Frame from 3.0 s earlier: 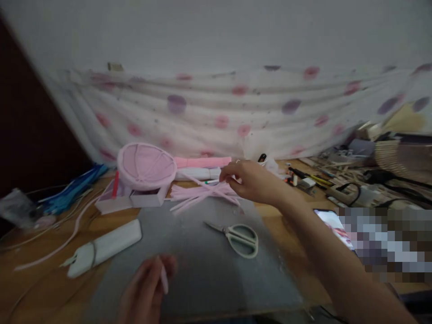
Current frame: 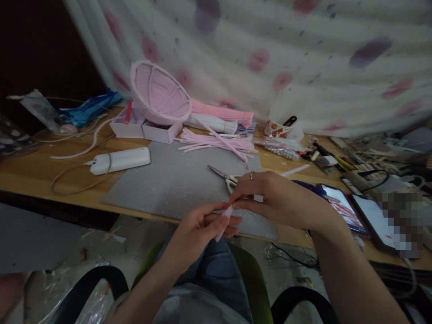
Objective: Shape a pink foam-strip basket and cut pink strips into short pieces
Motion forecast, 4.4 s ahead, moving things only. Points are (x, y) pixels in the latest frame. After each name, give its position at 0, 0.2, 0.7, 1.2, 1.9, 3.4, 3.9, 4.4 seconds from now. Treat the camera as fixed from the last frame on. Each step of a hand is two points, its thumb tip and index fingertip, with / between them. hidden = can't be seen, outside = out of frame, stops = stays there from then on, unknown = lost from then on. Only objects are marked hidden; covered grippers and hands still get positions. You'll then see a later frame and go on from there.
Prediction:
folded pink strip bundle: (222, 226) (226, 213) (218, 195) (210, 189) (210, 192) (207, 196) (205, 195) (199, 195)
pink strip: (285, 174) (286, 172) (289, 185) hidden hidden (216, 209) (223, 245) (211, 209)
left hand: (237, 212)/(234, 209) (235, 208)/(236, 207) (223, 196)/(225, 195) (210, 190)/(215, 189) (209, 187)/(215, 181) (208, 185)/(208, 184) (204, 187)/(200, 185) (207, 194)/(199, 191)
right hand: (235, 204)/(230, 208) (234, 202)/(231, 204) (223, 191)/(222, 195) (220, 197)/(210, 189) (214, 206)/(208, 204) (215, 206)/(208, 203) (213, 205)/(205, 210) (207, 207)/(201, 205)

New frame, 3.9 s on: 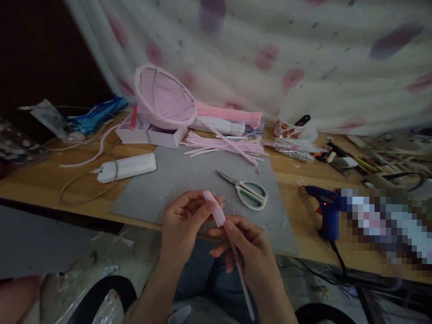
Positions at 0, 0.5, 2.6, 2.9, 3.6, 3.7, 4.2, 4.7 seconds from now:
white-handled scissors: (242, 188) (242, 188) hidden hidden (228, 171) (229, 173) (223, 178) (216, 193)
folded pink strip bundle: (215, 209) (209, 209) (197, 150) (205, 154) (211, 158) (211, 157) (202, 158) (185, 152)
pink strip: (240, 270) (223, 228) (256, 155) (264, 163) (278, 180) (276, 175) (244, 168) (244, 168)
left hand: (215, 201)/(210, 197) (219, 209)/(209, 205) (207, 142)/(201, 150) (213, 146)/(209, 156) (223, 150)/(222, 164) (223, 148)/(222, 162) (214, 150)/(210, 162) (189, 146)/(188, 154)

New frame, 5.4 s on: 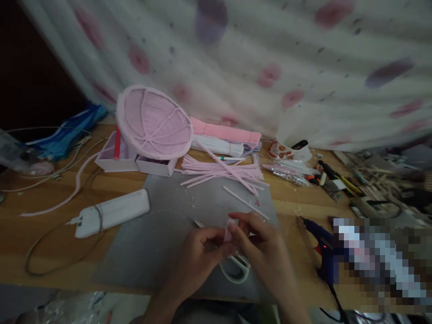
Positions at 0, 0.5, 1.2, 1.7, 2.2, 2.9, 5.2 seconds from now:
folded pink strip bundle: (230, 230) (240, 234) (219, 213) (220, 209) (226, 219) (216, 222) (169, 235)
pink strip: (246, 202) (246, 202) (239, 196) (238, 258) (245, 275) (247, 231) (202, 207)
left hand: (236, 241)/(234, 243) (244, 229)/(243, 251) (226, 209)/(223, 213) (223, 209)/(223, 203) (231, 217)/(232, 213) (225, 208)/(221, 217) (179, 225)/(177, 227)
right hand: (234, 224)/(230, 221) (242, 220)/(245, 235) (245, 198)/(242, 199) (231, 227)/(228, 238) (230, 234)/(228, 244) (258, 238)/(252, 240) (288, 224)/(291, 211)

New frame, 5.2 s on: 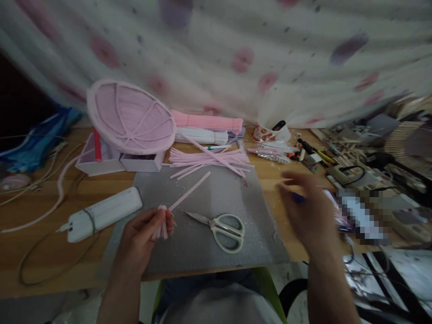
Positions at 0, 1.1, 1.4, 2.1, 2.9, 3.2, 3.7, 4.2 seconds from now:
folded pink strip bundle: (161, 222) (175, 222) (205, 226) (223, 220) (230, 227) (233, 224) (239, 217) (234, 216)
pink strip: (190, 192) (202, 193) (234, 201) (240, 206) (245, 207) (245, 214) (257, 209) (257, 208)
left hand: (169, 212)/(168, 215) (181, 211)/(184, 217) (214, 213)/(215, 226) (224, 211)/(228, 222) (240, 214)/(241, 229) (242, 223)/(241, 236) (245, 218)/(246, 224) (235, 213)/(235, 223)
right hand: (268, 194)/(271, 182) (249, 211)/(245, 221) (228, 220)/(220, 207) (225, 209)/(222, 210) (233, 210)/(240, 222) (236, 213)/(242, 225) (241, 211)/(236, 216) (239, 208)/(233, 215)

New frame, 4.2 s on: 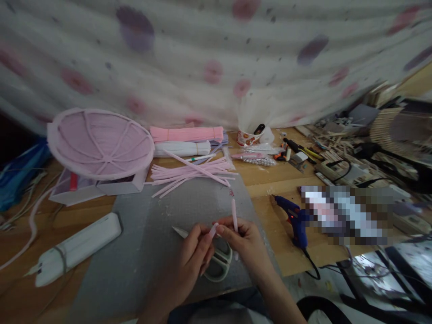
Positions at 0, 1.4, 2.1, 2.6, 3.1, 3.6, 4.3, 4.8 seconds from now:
pink strip: (235, 222) (238, 214) (241, 220) (234, 213) (217, 240) (221, 229) stops
left hand: (212, 230)/(216, 240) (216, 238)/(222, 237) (219, 236)/(226, 245) (215, 232)/(216, 233) (210, 227)/(211, 232) (210, 228)/(207, 237) (211, 233)/(210, 238) (214, 234)/(214, 239)
right hand: (214, 225)/(212, 232) (220, 216)/(225, 229) (222, 219)/(225, 231) (221, 218)/(218, 221) (214, 228)/(222, 235) (206, 234)/(217, 231) stops

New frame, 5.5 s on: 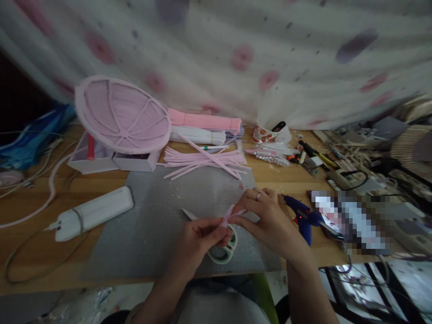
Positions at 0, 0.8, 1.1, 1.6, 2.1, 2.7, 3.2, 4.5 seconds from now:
pink strip: (240, 212) hidden hidden hidden hidden hidden hidden (231, 252)
left hand: (230, 225)/(229, 221) (225, 230)/(220, 222) (227, 234)/(224, 227) (221, 232)/(230, 227) (216, 228)/(223, 223) (218, 230)/(226, 224) (216, 230)/(226, 224) (236, 229)/(232, 222)
right hand: (229, 212)/(231, 217) (237, 206)/(232, 203) (241, 208)/(238, 209) (232, 217)/(230, 216) (227, 213)/(217, 209) (225, 210)/(223, 214) (223, 210)/(221, 216) (234, 208)/(226, 210)

